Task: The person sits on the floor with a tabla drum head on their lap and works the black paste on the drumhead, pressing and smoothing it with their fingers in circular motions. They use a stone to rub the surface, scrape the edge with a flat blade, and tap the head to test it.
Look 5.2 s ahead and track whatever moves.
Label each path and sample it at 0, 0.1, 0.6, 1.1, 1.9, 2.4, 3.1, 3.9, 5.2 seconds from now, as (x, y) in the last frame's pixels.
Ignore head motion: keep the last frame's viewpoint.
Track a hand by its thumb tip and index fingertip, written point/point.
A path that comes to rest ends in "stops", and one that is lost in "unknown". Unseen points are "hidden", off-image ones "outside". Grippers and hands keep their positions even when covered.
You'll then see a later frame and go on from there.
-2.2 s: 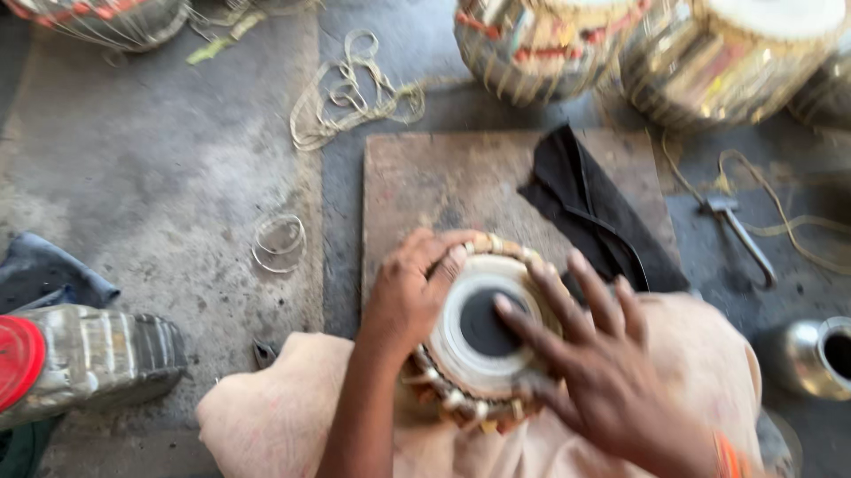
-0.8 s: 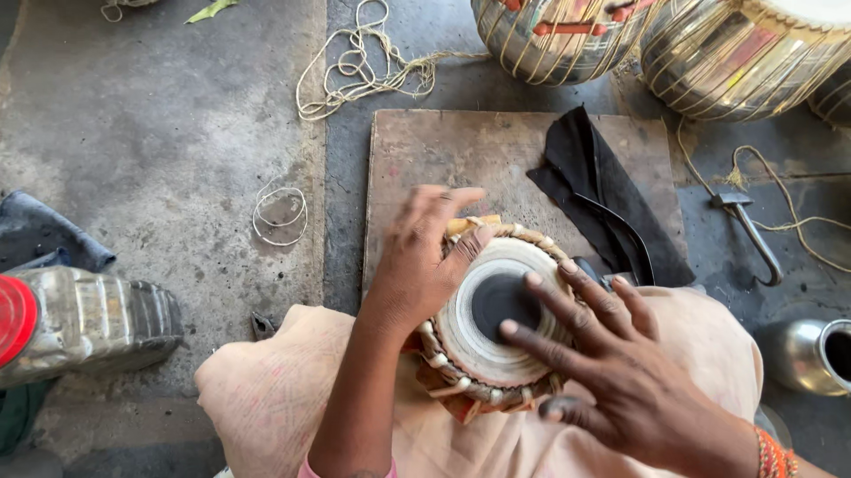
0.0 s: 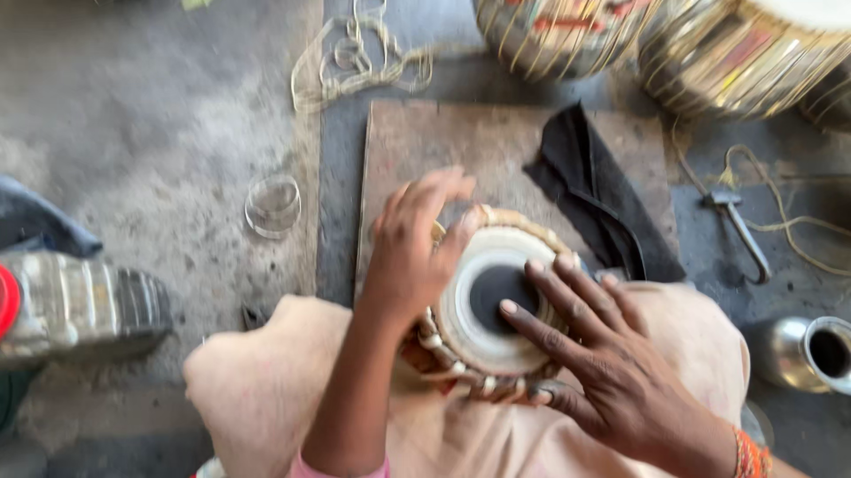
left hand: (472, 215)/(469, 190) (479, 216)/(483, 195) (466, 220)/(477, 208) (482, 222)/(493, 206) (476, 222)/(485, 200) (455, 219)/(446, 196) (463, 217)/(476, 212) (472, 221)/(489, 206) (482, 219)/(494, 203)
right hand: (516, 392)/(496, 301) (516, 397)/(494, 309) (514, 381)/(500, 295) (516, 378)/(493, 298) (515, 384)/(493, 303) (517, 369)/(499, 290) (518, 372)/(502, 290) (526, 372)/(505, 292) (515, 374)/(496, 297)

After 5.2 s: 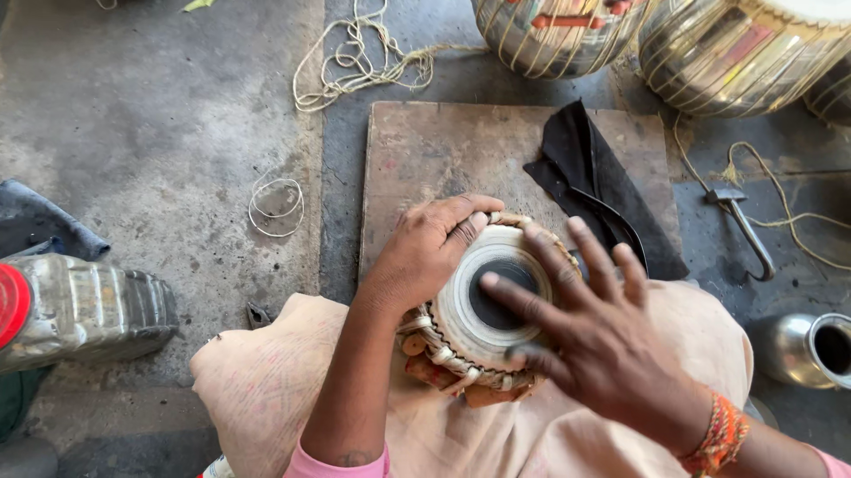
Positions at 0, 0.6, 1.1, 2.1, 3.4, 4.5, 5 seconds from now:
left hand: (482, 218)/(494, 202) (470, 213)/(484, 202) (483, 217)/(492, 201) (487, 222)/(496, 211) (452, 222)/(455, 209) (462, 222)/(470, 196) (455, 219)/(470, 200)
right hand: (517, 372)/(497, 295) (513, 366)/(503, 286) (515, 377)/(494, 297) (520, 376)/(499, 298) (510, 365)/(493, 286) (506, 364)/(495, 292) (509, 353)/(503, 283)

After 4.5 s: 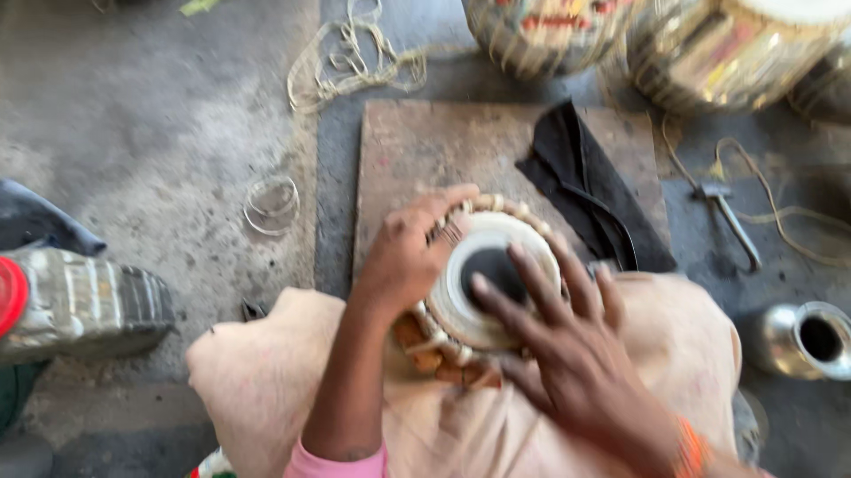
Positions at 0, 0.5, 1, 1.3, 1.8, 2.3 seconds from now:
small tabla drum with black centre: (488, 281) (489, 286) (497, 285) (500, 289) (498, 299) (487, 304)
left hand: (454, 216)/(462, 191) (447, 214)/(462, 196) (446, 218)/(447, 202) (446, 221)/(444, 218) (428, 219)/(447, 226) (415, 221)/(432, 226)
right hand: (498, 355)/(486, 284) (501, 344)/(494, 275) (511, 367)/(499, 294) (514, 369)/(497, 292) (403, 377)/(353, 301) (534, 175)/(548, 94)

